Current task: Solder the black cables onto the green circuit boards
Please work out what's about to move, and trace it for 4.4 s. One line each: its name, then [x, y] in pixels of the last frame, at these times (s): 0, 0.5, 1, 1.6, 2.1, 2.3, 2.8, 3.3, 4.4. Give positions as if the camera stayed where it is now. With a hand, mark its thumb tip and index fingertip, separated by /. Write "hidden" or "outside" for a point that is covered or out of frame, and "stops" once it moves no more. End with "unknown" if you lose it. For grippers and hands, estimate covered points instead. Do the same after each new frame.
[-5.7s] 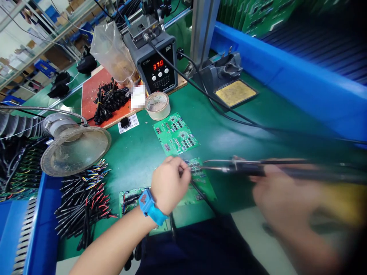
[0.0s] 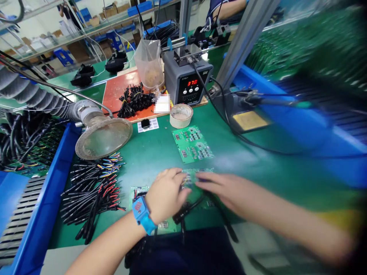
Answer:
green circuit board with black cables: [154, 214] [154, 214] [154, 214] [154, 214] [154, 214] [154, 214] [154, 214] [154, 214] [200, 195]
black cable with colored wire ends: [189, 208] [201, 143] [196, 148] [196, 148] [196, 148] [196, 148] [196, 148] [196, 148] hidden
left hand: [190, 187]/[191, 175] [183, 194]/[188, 180] [182, 183]/[177, 165] [183, 170]/[177, 163] [145, 187]/[151, 177] [135, 212]/[146, 194] [130, 220]/[139, 197] [136, 188]/[137, 173] [170, 185]/[170, 172]
right hand: [220, 188]/[196, 184] [200, 162]/[204, 163] [202, 185]/[199, 174] [203, 186]/[199, 173] [171, 206]/[162, 195] [149, 218]/[151, 218] [151, 200]/[145, 184] [155, 218]/[158, 186] [227, 205]/[214, 174]

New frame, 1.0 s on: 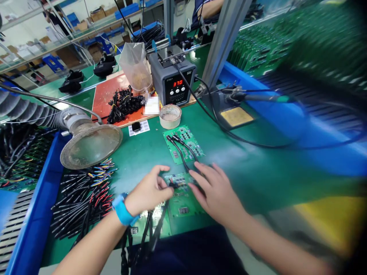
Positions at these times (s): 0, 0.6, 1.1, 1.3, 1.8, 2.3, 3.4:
green circuit board with black cables: [148, 222] [148, 222] [148, 222] [148, 222] [148, 222] [148, 222] [193, 194]
left hand: [173, 186]/[168, 167] [175, 171]/[169, 165] [137, 192]/[143, 181] [129, 219]/[140, 199] [124, 228]/[133, 202] [128, 194]/[130, 178] [161, 188]/[162, 175]
right hand: [194, 186]/[190, 174] [194, 186]/[190, 173] [164, 210]/[154, 199] [143, 224]/[145, 223] [143, 205]/[138, 189] [149, 224]/[150, 190] [219, 204]/[203, 173]

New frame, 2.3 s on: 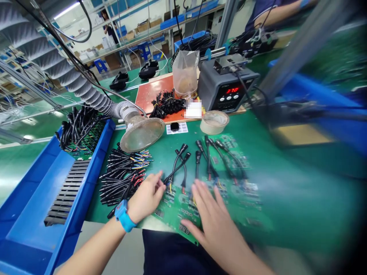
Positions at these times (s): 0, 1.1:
green circuit board with black cables: [179, 209] [235, 206]
left hand: [166, 184]/[167, 171] [205, 187]/[202, 176]
right hand: [184, 218]/[190, 187] [271, 226]/[256, 186]

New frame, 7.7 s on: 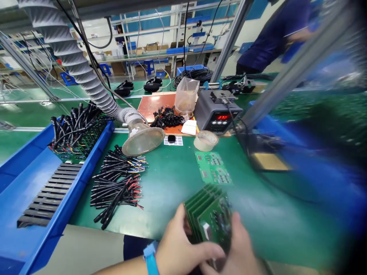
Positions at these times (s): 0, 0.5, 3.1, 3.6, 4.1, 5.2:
soldering iron: [287, 145] [287, 145] hidden hidden hidden [224, 189]
stack of green circuit boards: [209, 220] [234, 229] hidden hidden hidden hidden
black cable with red wire ends: hidden hidden [121, 186] [135, 196] [166, 192] [167, 191]
left hand: [215, 242]/[201, 205] [161, 194]/[150, 180] [116, 195]/[120, 185] [135, 199]/[142, 189] [166, 196]/[174, 188] [165, 196]/[174, 189]
right hand: [205, 243]/[234, 212] [248, 243]/[271, 209] unknown

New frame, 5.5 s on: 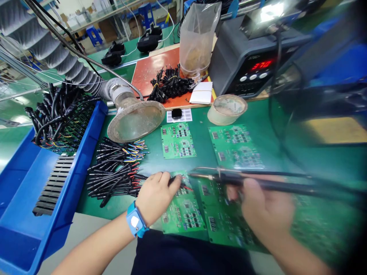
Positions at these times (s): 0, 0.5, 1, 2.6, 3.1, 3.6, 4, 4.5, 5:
soldering iron: [252, 181] [251, 180] [250, 180] [269, 194] [277, 218] [279, 240] [277, 244] [272, 240] [268, 243]
black cable with red wire ends: [171, 181] [171, 181] [171, 179] [171, 176] [161, 177] stops
black cable with red wire ends: hidden hidden hidden hidden [169, 218] [159, 208] [159, 212] stops
left hand: [170, 185]/[179, 177] [169, 184]/[179, 176] [170, 184]/[179, 176] [169, 182]/[180, 174] [180, 230]/[194, 215] [176, 208]/[179, 201] [181, 217]/[185, 207] [169, 214]/[187, 209] [169, 214]/[186, 208]
right hand: [243, 178]/[238, 182] [234, 175]/[231, 187] [233, 178]/[229, 188] [272, 195]/[257, 201] [276, 218]/[268, 218] [268, 236]/[267, 242] [267, 237]/[255, 247] [259, 235]/[249, 243] [259, 238]/[248, 243]

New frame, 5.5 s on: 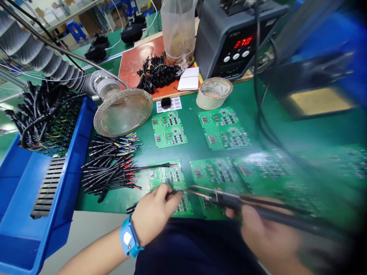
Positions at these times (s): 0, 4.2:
left hand: [166, 200]/[181, 192] [111, 175]/[118, 160]

